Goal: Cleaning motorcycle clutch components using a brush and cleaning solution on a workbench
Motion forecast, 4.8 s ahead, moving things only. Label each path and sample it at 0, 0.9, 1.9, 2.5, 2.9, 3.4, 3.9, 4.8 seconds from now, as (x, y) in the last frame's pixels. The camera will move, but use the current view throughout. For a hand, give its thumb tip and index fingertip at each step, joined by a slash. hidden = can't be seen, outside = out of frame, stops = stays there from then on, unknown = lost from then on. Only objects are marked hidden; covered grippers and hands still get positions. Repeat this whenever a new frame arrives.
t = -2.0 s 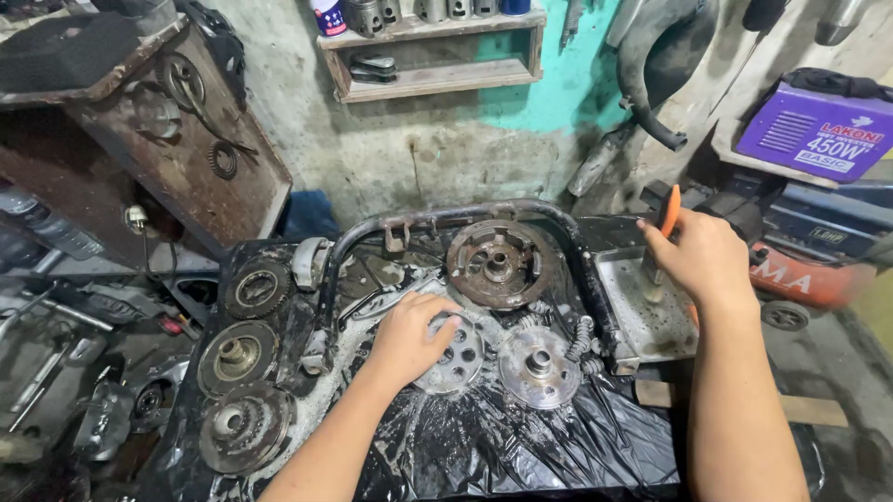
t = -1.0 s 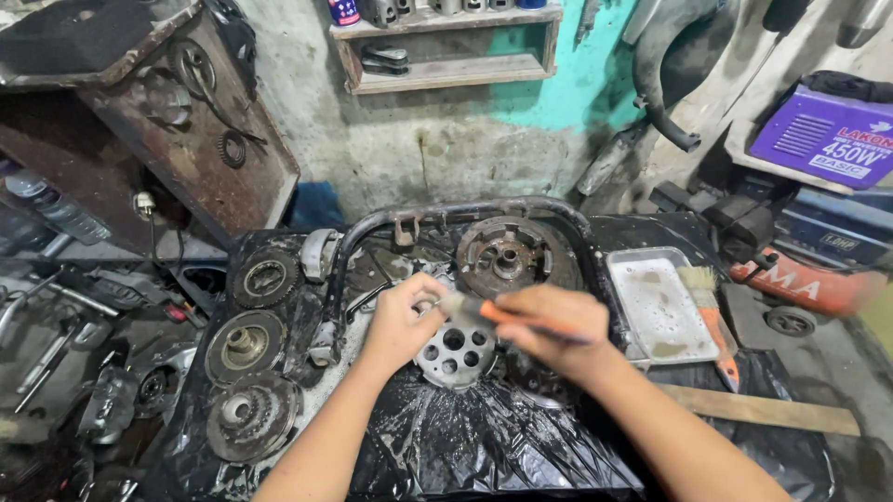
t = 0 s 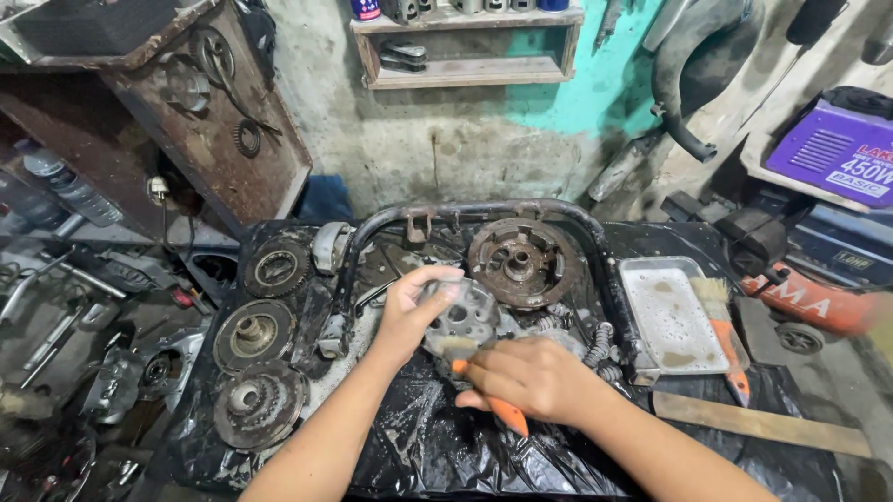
orange-handled paintbrush: (486, 388) (475, 378) (503, 346) (509, 351) (489, 351) (489, 341) (528, 320) (582, 298)
silver clutch hub with round holes: (459, 319) (458, 319) (464, 317) (461, 348) (459, 363) (458, 363) (459, 363) (440, 337)
left hand: (455, 291)/(459, 275) (451, 286)/(459, 276) (459, 293)/(473, 271) (457, 309)/(476, 301) (453, 322)/(464, 327) (450, 298)/(469, 305) (447, 332)/(445, 325) (427, 338)/(444, 329)
right hand: (457, 403)/(470, 374) (455, 391)/(466, 374) (484, 346)/(490, 337) (493, 353)/(489, 349) (468, 359)/(470, 354) (468, 346)/(469, 340) (512, 307)/(513, 325) (582, 276)/(567, 291)

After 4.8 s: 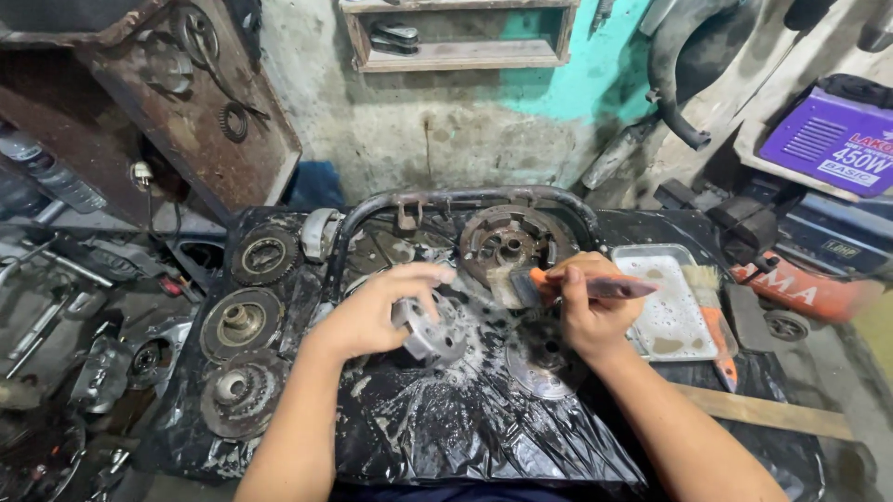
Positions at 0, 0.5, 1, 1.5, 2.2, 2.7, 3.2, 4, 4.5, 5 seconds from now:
orange-handled paintbrush: (572, 286) (537, 299) (510, 312) (499, 312) (506, 296) (497, 309) (507, 313) (506, 309) (506, 312) (513, 303)
silver clutch hub with round holes: (430, 326) (435, 340) (437, 340) (443, 343) (453, 342) (452, 342) (448, 345) (450, 342) (451, 344) (464, 338)
left hand: (416, 327)/(434, 318) (409, 402)/(450, 299) (413, 411)/(452, 300) (430, 400)/(461, 305) (449, 410)/(468, 294) (459, 362)/(472, 309) (436, 290)/(475, 308) (445, 288)/(473, 301) (445, 288)/(472, 302) (448, 285)/(477, 295)
right hand: (572, 264)/(558, 279) (536, 278)/(532, 298) (513, 286)/(509, 312) (477, 312)/(473, 308) (485, 302)/(488, 288) (476, 313)/(471, 307) (484, 307)/(479, 313) (487, 306)/(483, 300) (483, 308)/(483, 299) (491, 295)/(489, 299)

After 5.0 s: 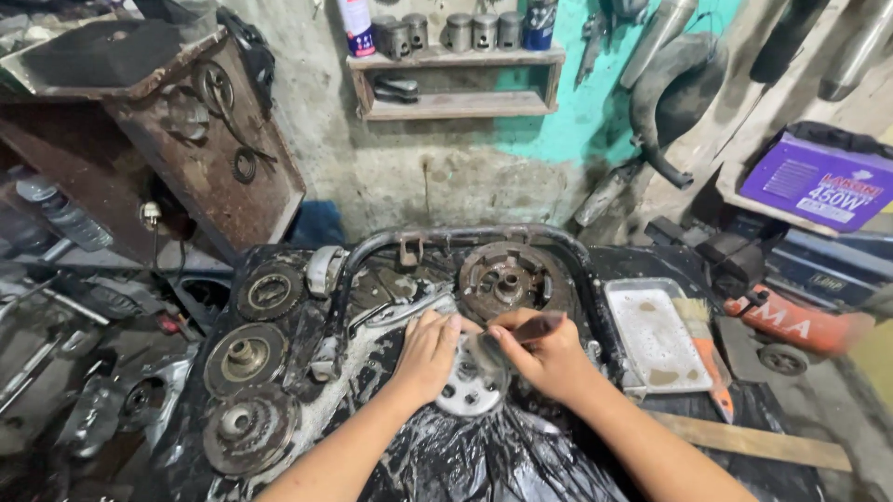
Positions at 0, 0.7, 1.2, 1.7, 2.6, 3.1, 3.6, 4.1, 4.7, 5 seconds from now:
orange-handled paintbrush: (515, 336) (495, 368) (484, 371) (484, 370) (492, 394) (484, 390) (514, 337) (499, 367) (506, 353) (500, 360)
left hand: (451, 318)/(479, 329) (450, 311)/(484, 333) (434, 309)/(477, 308) (421, 294)/(480, 315) (450, 309)/(485, 333) stops
right hand: (494, 328)/(491, 332) (465, 375)/(460, 374) (453, 381)/(445, 373) (458, 376)/(450, 364) (465, 393)/(476, 403) (456, 395)/(447, 391) (495, 328)/(491, 326) (472, 366)/(467, 366) (480, 353)/(473, 342) (469, 369)/(462, 358)

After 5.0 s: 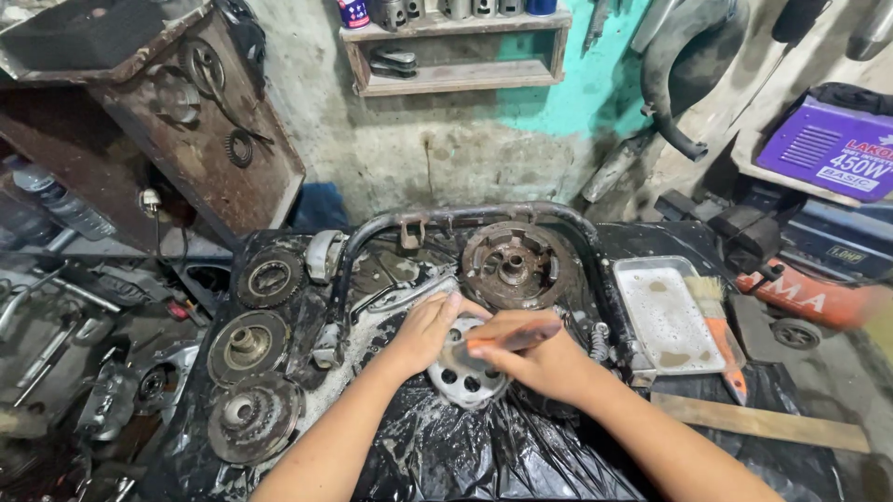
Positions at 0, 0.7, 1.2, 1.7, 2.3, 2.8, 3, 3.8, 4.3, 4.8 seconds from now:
orange-handled paintbrush: (504, 343) (519, 347) (502, 336) (491, 356) (513, 341) (522, 315) (524, 324) (521, 328) (512, 340) (507, 335)
left hand: (451, 290)/(485, 314) (449, 290)/(485, 313) (431, 293)/(484, 303) (418, 287)/(484, 309) (439, 288)/(486, 310) stops
right hand: (471, 352)/(465, 341) (497, 343)/(498, 354) (475, 337)/(465, 319) (463, 364)/(454, 363) (485, 334)/(497, 353) (506, 308)/(505, 309) (501, 318)/(505, 333) (498, 323)/(506, 349) (486, 337)/(480, 350) (477, 337)/(472, 328)

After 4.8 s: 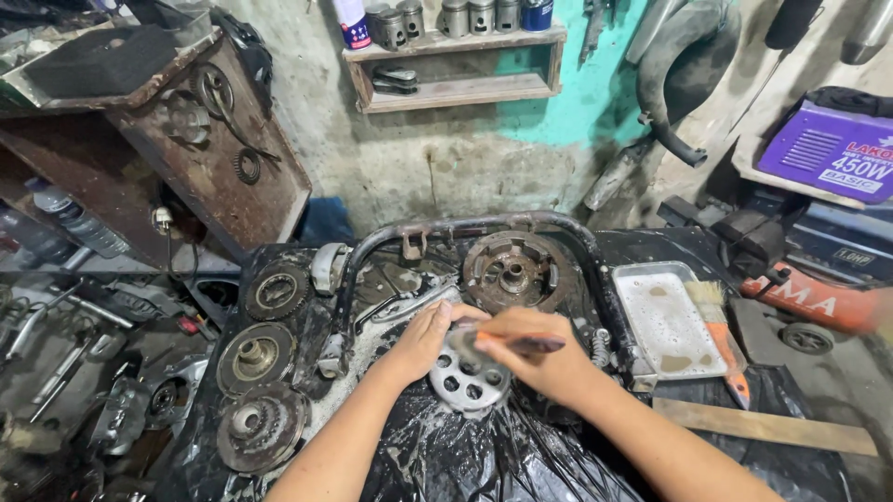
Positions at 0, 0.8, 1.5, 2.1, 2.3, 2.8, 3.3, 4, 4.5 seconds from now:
orange-handled paintbrush: (507, 343) (489, 359) (491, 353) (500, 335) (506, 337) (490, 393) (482, 404) (492, 378) (496, 371)
left hand: (445, 303)/(488, 319) (434, 292)/(486, 326) (428, 292)/(492, 318) (423, 281)/(482, 304) (432, 286)/(483, 310) (440, 290)/(483, 314) (441, 291)/(482, 314) (432, 284)/(483, 309) (436, 285)/(484, 309)
right hand: (477, 345)/(472, 336) (460, 353)/(461, 342) (453, 356)/(448, 337) (471, 349)/(471, 343) (484, 336)/(481, 330) (460, 392)/(452, 398) (447, 416)/(431, 393) (460, 383)/(445, 373) (463, 374)/(449, 369)

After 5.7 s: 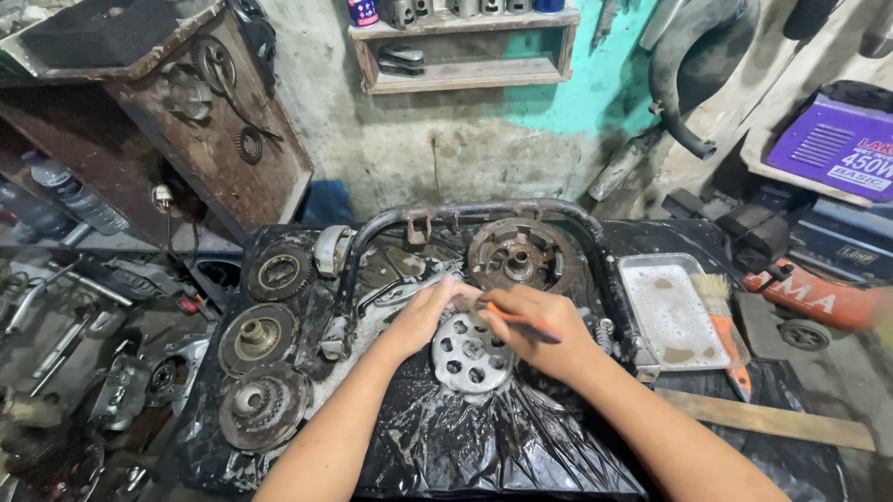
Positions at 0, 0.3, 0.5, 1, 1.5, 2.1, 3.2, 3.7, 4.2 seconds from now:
orange-handled paintbrush: (508, 318) (517, 335) (512, 330) (504, 329) (498, 337) (508, 342) (499, 343) (522, 337) (513, 343)
left hand: (450, 277)/(487, 296) (469, 292)/(488, 299) (464, 286)/(490, 301) (449, 278)/(488, 300) (441, 274)/(488, 303) (445, 274)/(488, 297) (444, 277)/(488, 300) (456, 284)/(491, 303) (454, 283)/(491, 303)
right hand: (485, 316)/(482, 303) (483, 337)/(477, 330) (479, 329)/(472, 321) (471, 334)/(466, 321) (456, 347)/(450, 333) (476, 343)/(470, 334) (460, 344)/(454, 332) (490, 330)/(486, 338) (477, 338)/(467, 334)

